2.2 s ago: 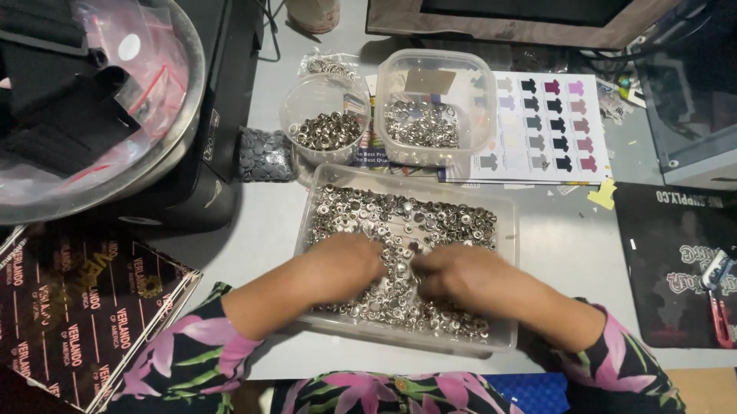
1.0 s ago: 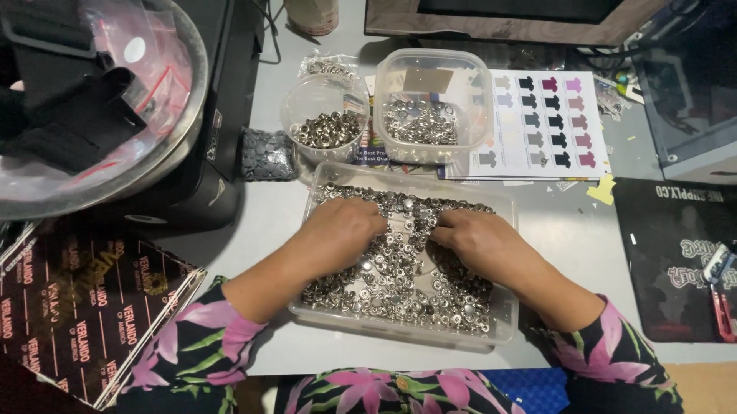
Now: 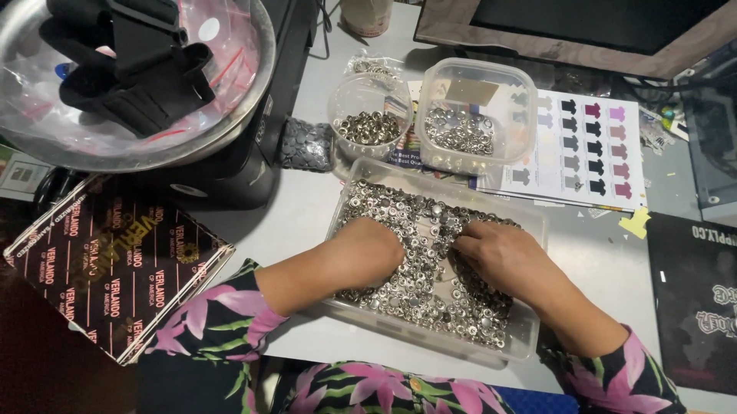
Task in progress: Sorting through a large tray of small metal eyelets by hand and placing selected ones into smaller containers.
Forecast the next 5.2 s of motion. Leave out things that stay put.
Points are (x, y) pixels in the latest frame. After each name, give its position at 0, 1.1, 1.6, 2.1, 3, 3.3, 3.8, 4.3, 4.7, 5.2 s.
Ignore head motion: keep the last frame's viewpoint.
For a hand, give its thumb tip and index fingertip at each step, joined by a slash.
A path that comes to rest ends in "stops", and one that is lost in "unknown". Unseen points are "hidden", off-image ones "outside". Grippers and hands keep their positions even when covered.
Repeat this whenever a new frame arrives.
left hand: (376, 261)/(373, 263) (464, 130)/(463, 143) (383, 185)/(397, 188) (425, 248)/(436, 249) (370, 206)/(376, 208) (379, 206)/(379, 208) (391, 229)/(396, 233) (396, 228)/(396, 230) (402, 215)/(401, 219) (472, 116)/(478, 120)
right hand: (470, 253)/(464, 254) (469, 251)/(463, 249) (463, 254)/(458, 248) (464, 251)/(462, 246) (469, 263)/(450, 264) stops

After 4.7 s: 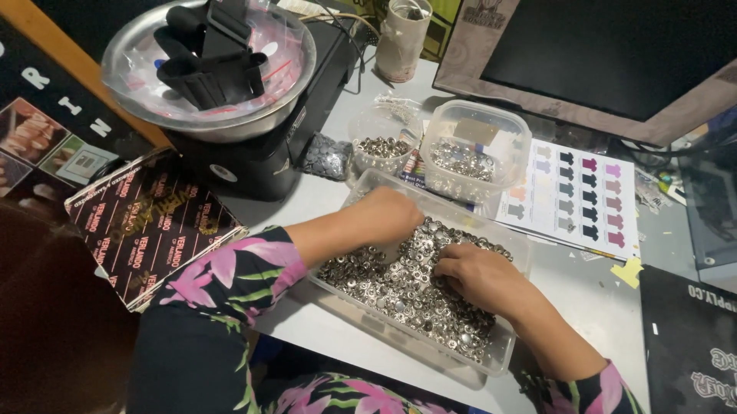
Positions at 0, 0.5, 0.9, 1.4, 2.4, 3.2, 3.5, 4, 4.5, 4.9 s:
left hand: (399, 224)/(398, 229) (467, 143)/(472, 148) (383, 224)/(385, 221) (375, 294)/(382, 299) (374, 272)/(388, 285) (397, 235)/(402, 233) (406, 227)/(402, 234) (402, 228)/(408, 232) (479, 151)/(486, 160) (447, 204)/(454, 198)
right hand: (452, 279)/(441, 277) (453, 280)/(442, 278) (452, 280)/(440, 276) (455, 281)/(442, 279) (425, 322)/(417, 320) (425, 322)/(418, 318) (429, 324)/(418, 317) (429, 322)/(419, 317) (432, 320)/(419, 315) (429, 312)/(422, 310)

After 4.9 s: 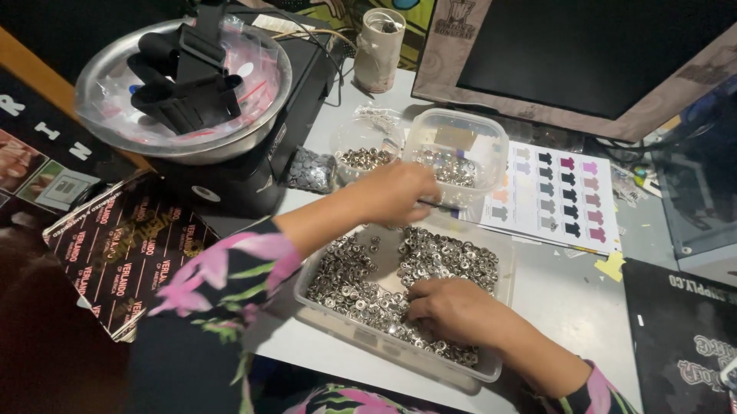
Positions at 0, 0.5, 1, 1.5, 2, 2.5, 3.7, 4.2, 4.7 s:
left hand: (429, 212)/(436, 205) (333, 305)/(371, 290) (400, 256)/(416, 262) (351, 250)/(377, 255) (345, 296)/(363, 290) (351, 244)/(353, 249) (351, 264)/(343, 264) (350, 268)/(345, 269) (386, 205)/(391, 211)
right hand: (419, 320)/(412, 318) (459, 263)/(448, 265) (459, 266)/(449, 266) (418, 324)/(387, 327) (437, 296)/(435, 295) (435, 278)/(436, 277) stops

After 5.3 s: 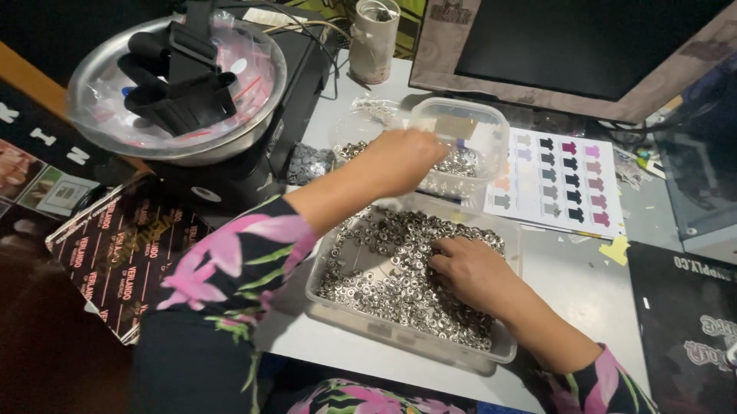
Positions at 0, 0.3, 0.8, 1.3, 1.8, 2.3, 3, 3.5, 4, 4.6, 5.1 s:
left hand: (420, 162)/(436, 161) (347, 266)/(350, 265) (381, 299)/(418, 289) (398, 239)/(406, 242) (392, 279)/(398, 283) (398, 281)/(398, 285) (402, 289)/(401, 287) (402, 286)/(395, 289) (398, 288)/(394, 287) (431, 154)/(431, 160) (388, 286)/(390, 281)
right hand: (441, 274)/(438, 266) (440, 275)/(439, 268) (440, 274)/(437, 267) (431, 288)/(429, 286) (434, 319)/(416, 317) (464, 292)/(462, 301) (477, 265)/(467, 272) (470, 263)/(463, 260) (470, 262)/(462, 260) (472, 263)/(463, 259) (436, 286)/(434, 284)

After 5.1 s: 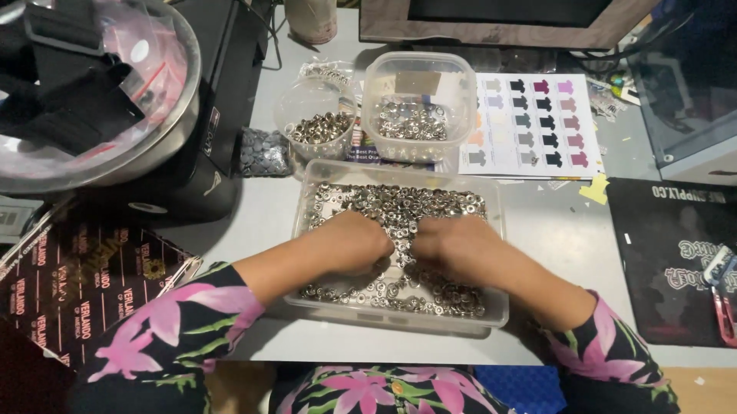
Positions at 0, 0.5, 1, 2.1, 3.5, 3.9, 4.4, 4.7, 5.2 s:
left hand: (372, 268)/(373, 262) (371, 271)/(376, 265) (371, 270)/(380, 270) (416, 114)/(421, 113) (357, 240)/(365, 247) (366, 233)/(384, 226) (375, 259)/(389, 255) (368, 249)/(374, 260) (366, 230)/(382, 219)
right hand: (421, 260)/(419, 257) (421, 285)/(415, 282) (422, 283)/(420, 284) (448, 117)/(440, 112) (445, 301)/(439, 306) (464, 234)/(449, 239) (425, 247)/(416, 249) (427, 247)/(418, 254) (455, 215)/(434, 209)

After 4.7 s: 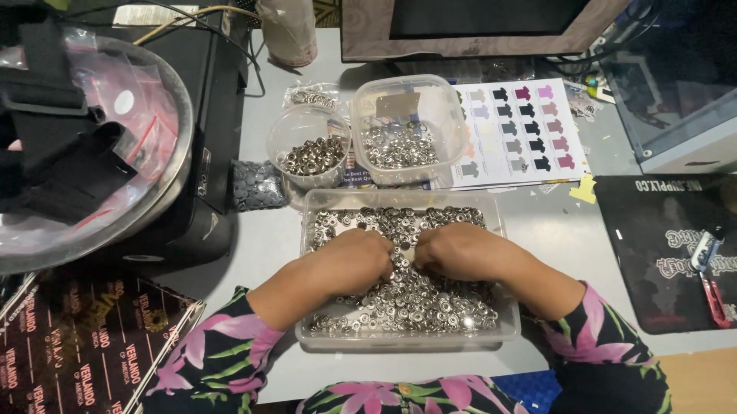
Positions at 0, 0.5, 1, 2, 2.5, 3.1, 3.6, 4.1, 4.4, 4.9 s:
left hand: (376, 271)/(382, 282) (371, 252)/(386, 240) (358, 257)/(391, 249) (353, 265)/(388, 237) (366, 294)/(373, 292) (375, 313)/(381, 318) (358, 266)/(366, 262) (370, 286)/(387, 287) (341, 246)/(361, 247) (341, 253)/(361, 256)
right hand: (434, 264)/(426, 271) (458, 229)/(436, 224) (442, 317)/(439, 318) (439, 287)/(405, 289) (477, 289)/(483, 294) (436, 317)/(430, 318) (469, 235)/(457, 244) (437, 281)/(418, 291) (458, 231)/(438, 236) (473, 277)/(440, 257)

